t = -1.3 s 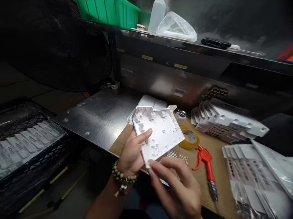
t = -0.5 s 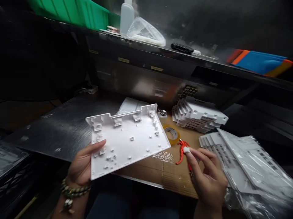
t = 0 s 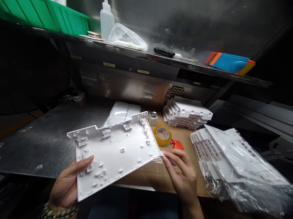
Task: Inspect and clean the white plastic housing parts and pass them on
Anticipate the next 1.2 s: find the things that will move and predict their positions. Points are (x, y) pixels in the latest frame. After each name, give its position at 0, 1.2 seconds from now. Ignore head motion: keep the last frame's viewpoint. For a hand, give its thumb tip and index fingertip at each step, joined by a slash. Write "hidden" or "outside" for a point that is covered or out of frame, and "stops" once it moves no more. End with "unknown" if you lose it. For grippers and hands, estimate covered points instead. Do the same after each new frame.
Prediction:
white plastic housing: (117, 153) (131, 157)
small white cleaning pad: (161, 153) (154, 137)
left hand: (92, 161)/(97, 142) (126, 157)/(115, 139)
right hand: (166, 161)/(162, 155) (158, 143)/(159, 136)

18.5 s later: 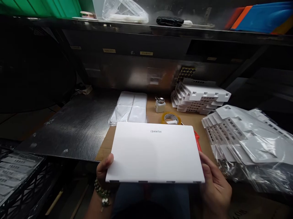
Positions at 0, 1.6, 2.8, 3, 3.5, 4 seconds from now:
white plastic housing: (155, 152) (146, 151) (153, 149) (143, 153) (120, 130) (132, 134)
left hand: (107, 151)/(122, 151) (119, 146)/(124, 137) (100, 140)/(127, 131) (117, 137)/(131, 134) (100, 129)/(113, 118) (118, 129)/(126, 119)
right hand: (200, 165)/(201, 154) (189, 168)/(185, 156) (188, 163)/(188, 157) (183, 165)/(177, 161) (171, 122)/(171, 121) (126, 169)/(120, 160)

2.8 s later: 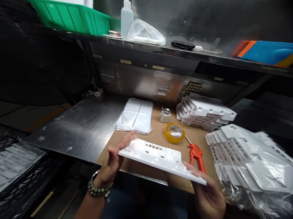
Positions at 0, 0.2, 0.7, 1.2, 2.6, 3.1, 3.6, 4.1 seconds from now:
white plastic housing: (158, 159) (147, 162) (128, 135) (139, 141) (134, 146) (134, 150) (142, 167) (151, 165)
small white cleaning pad: (176, 134) (176, 134) (174, 133) hidden (175, 164) (191, 155) (190, 144) (169, 143)
left hand: (112, 143)/(135, 137) (123, 142)/(135, 141) (111, 132)/(122, 123) (128, 135)/(134, 125) (102, 136)/(117, 126) (105, 138)/(118, 130) (115, 153)/(122, 140) (142, 156)/(135, 136)
right hand: (191, 180)/(192, 173) (187, 180)/(182, 175) (174, 134)/(174, 132) (133, 176)/(129, 165) (181, 167)/(179, 161) (191, 159)/(191, 153) (190, 146)/(190, 142) (170, 147)/(173, 142)

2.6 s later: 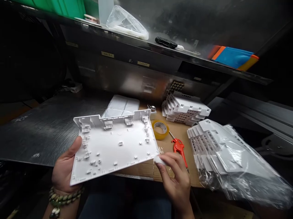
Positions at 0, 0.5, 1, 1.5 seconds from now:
white plastic housing: (117, 146) (117, 150) (126, 166) (134, 163)
small white cleaning pad: (157, 159) (172, 149) (172, 139) (150, 140)
left hand: (77, 137)/(97, 126) (81, 140)/(98, 130) (94, 156)/(104, 141) (123, 155)/(118, 135)
right hand: (163, 162)/(160, 156) (172, 152)/(172, 148) (171, 141)/(171, 137) (151, 144)/(153, 138)

